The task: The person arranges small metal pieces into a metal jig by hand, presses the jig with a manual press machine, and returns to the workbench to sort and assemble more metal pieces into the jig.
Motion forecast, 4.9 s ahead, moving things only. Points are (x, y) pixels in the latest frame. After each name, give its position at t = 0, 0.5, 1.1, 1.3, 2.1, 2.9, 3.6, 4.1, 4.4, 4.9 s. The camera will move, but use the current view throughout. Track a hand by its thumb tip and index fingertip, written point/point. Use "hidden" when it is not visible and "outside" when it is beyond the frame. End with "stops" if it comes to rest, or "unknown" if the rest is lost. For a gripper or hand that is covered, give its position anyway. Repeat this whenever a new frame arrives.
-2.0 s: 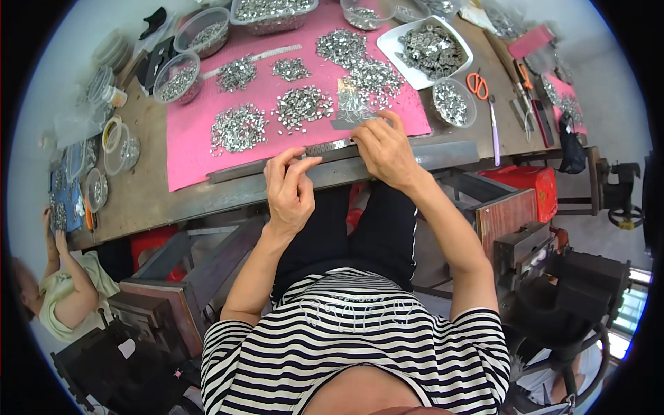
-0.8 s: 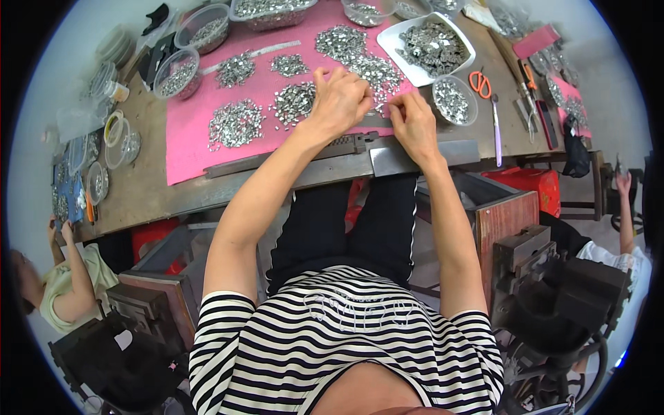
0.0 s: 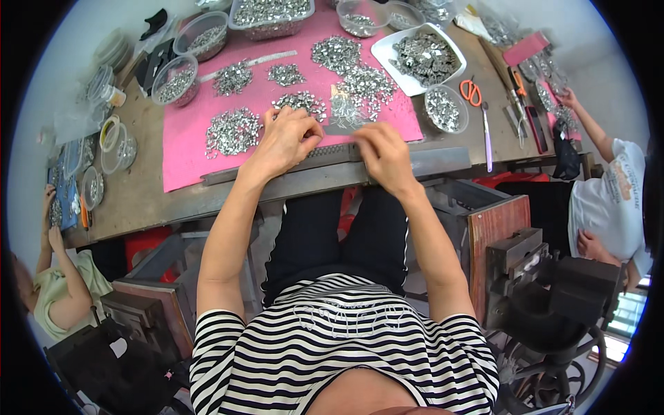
left hand: (317, 139)/(316, 138) (316, 138)/(316, 136) (329, 152)/(330, 146) (325, 150)/(330, 144) (340, 150)/(330, 130) (266, 126)/(261, 123) (273, 142)/(268, 142) (274, 137)/(273, 136) (273, 142)/(270, 139) (300, 156)/(296, 152)
right hand: (360, 138)/(360, 133) (395, 105)/(401, 107) (375, 130)/(376, 126) (360, 140)/(361, 137) (425, 114)/(422, 107) (450, 105)/(451, 101) (389, 133)/(391, 128) (388, 128)/(393, 125) (369, 138)/(373, 136) (353, 149)/(355, 145)

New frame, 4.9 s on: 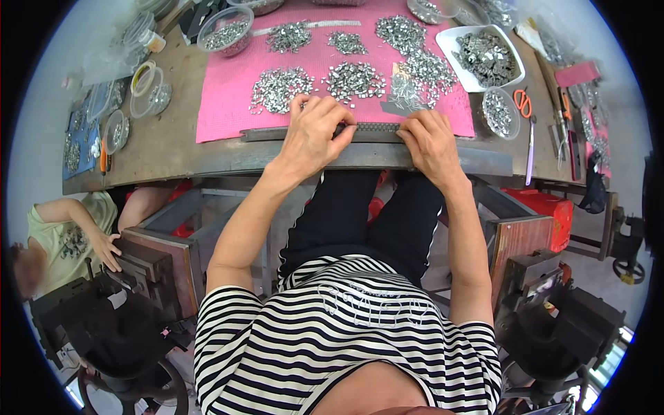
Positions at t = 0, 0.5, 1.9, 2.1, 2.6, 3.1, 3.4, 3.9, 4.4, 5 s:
left hand: (349, 128)/(346, 123) (350, 130)/(349, 124) (313, 92)/(312, 86) (317, 92)/(315, 85) (352, 124)/(349, 118) (345, 126)/(344, 120) (310, 96)/(312, 75) (300, 97)/(301, 82) (315, 86)/(312, 80) (344, 107)/(343, 105)
right hand: (403, 132)/(406, 128) (407, 129)/(409, 125) (328, 80)/(325, 77) (330, 80)/(331, 77) (377, 120)/(378, 115) (371, 134)/(371, 127) (351, 100)/(347, 92) (318, 75)/(319, 72) (350, 94)/(352, 91) (377, 105)/(380, 103)

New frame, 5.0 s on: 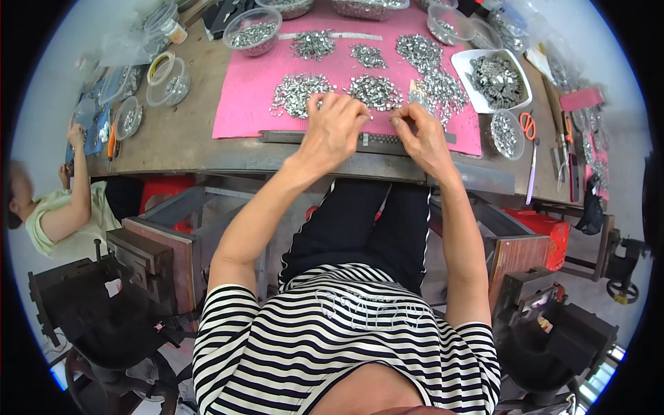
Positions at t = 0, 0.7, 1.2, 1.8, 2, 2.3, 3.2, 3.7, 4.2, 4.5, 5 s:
left hand: (363, 118)/(362, 116) (381, 143)/(381, 137) (331, 84)/(328, 82) (331, 83)/(327, 80) (333, 85)/(327, 84) (333, 84)/(328, 82) (355, 127)/(361, 122) (320, 126)/(322, 117) (320, 126)/(321, 115) stops
right hand: (394, 119)/(396, 117) (398, 121)/(400, 117) (407, 123)/(409, 120) (400, 138)/(403, 135) (393, 141)/(396, 138) (393, 142)/(395, 138) (411, 137)/(410, 131) (349, 110)/(347, 106) (340, 105)/(339, 101) (338, 107)/(339, 103) (388, 115)/(390, 111)

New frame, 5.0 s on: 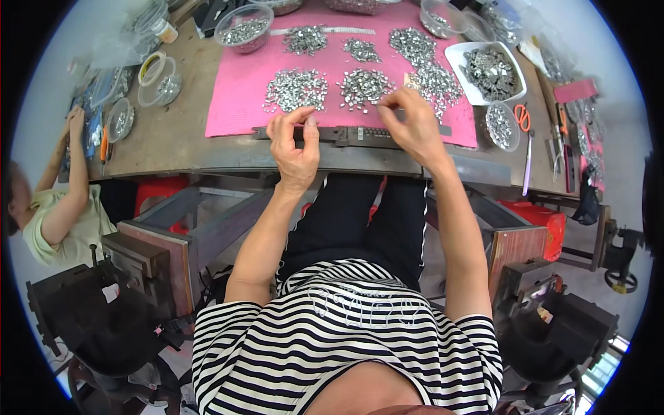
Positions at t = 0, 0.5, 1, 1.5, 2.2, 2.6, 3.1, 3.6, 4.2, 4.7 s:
left hand: (313, 120)/(311, 109) (321, 123)/(322, 111) (341, 143)/(332, 130) (341, 145)/(331, 136) (346, 107)/(336, 102) (337, 103)/(331, 100) (347, 107)/(342, 102) (350, 106)/(346, 101) (365, 136)/(363, 127) (368, 133)/(364, 124)
right hand: (384, 109)/(385, 105) (401, 140)/(400, 134) (417, 148)/(423, 135) (418, 151)/(425, 136) (372, 110)/(367, 100) (396, 112)/(392, 107) (391, 114)/(395, 107) (390, 110)/(392, 107) (380, 134)/(382, 130) (375, 111)/(370, 104)

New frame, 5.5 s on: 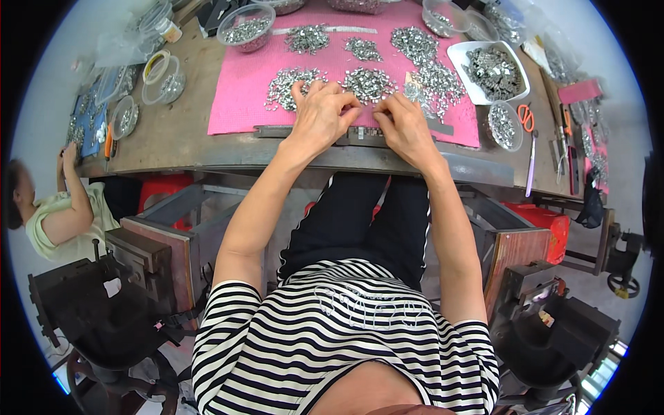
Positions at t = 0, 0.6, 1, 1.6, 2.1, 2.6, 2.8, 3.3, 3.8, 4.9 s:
left hand: (358, 113)/(353, 107) (358, 113)/(354, 109) (378, 132)/(375, 126) (376, 132)/(373, 125) (374, 121)/(373, 104) (372, 134)/(373, 116) (358, 118)/(359, 109) (371, 110)/(371, 106) (373, 113)/(371, 110) (390, 133)/(389, 128)
right hand: (377, 116)/(379, 112) (380, 110)/(380, 105) (377, 106)/(384, 104) (389, 111)/(391, 108) (391, 128)/(391, 124) (396, 127)/(388, 116) (406, 116)/(400, 110) (392, 116)/(394, 112) (399, 134)/(400, 128) (402, 128)/(404, 117)

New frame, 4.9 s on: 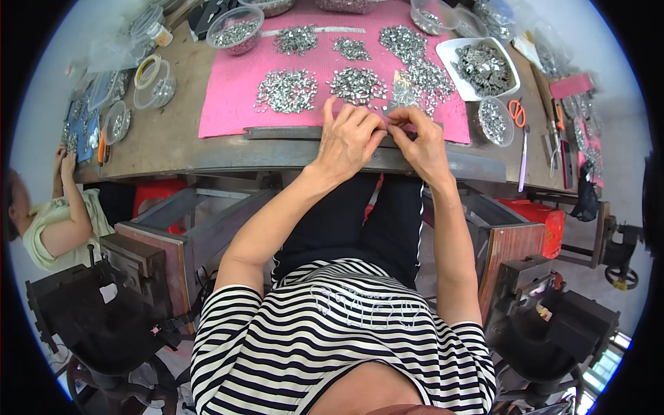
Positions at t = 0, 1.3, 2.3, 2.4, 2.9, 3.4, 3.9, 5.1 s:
left hand: (380, 132)/(379, 127) (370, 110)/(365, 106) (366, 112)/(367, 109) (366, 112)/(366, 108) (389, 137)/(388, 129) (385, 133)/(384, 127) (387, 134)/(386, 126) (380, 130)/(375, 116)
right hand: (392, 127)/(393, 116) (397, 116)/(400, 112) (402, 126)/(406, 123) (403, 125)/(406, 122) (395, 116)/(399, 112) (395, 115)/(396, 109) (395, 120)/(395, 115) (401, 130)/(402, 125)

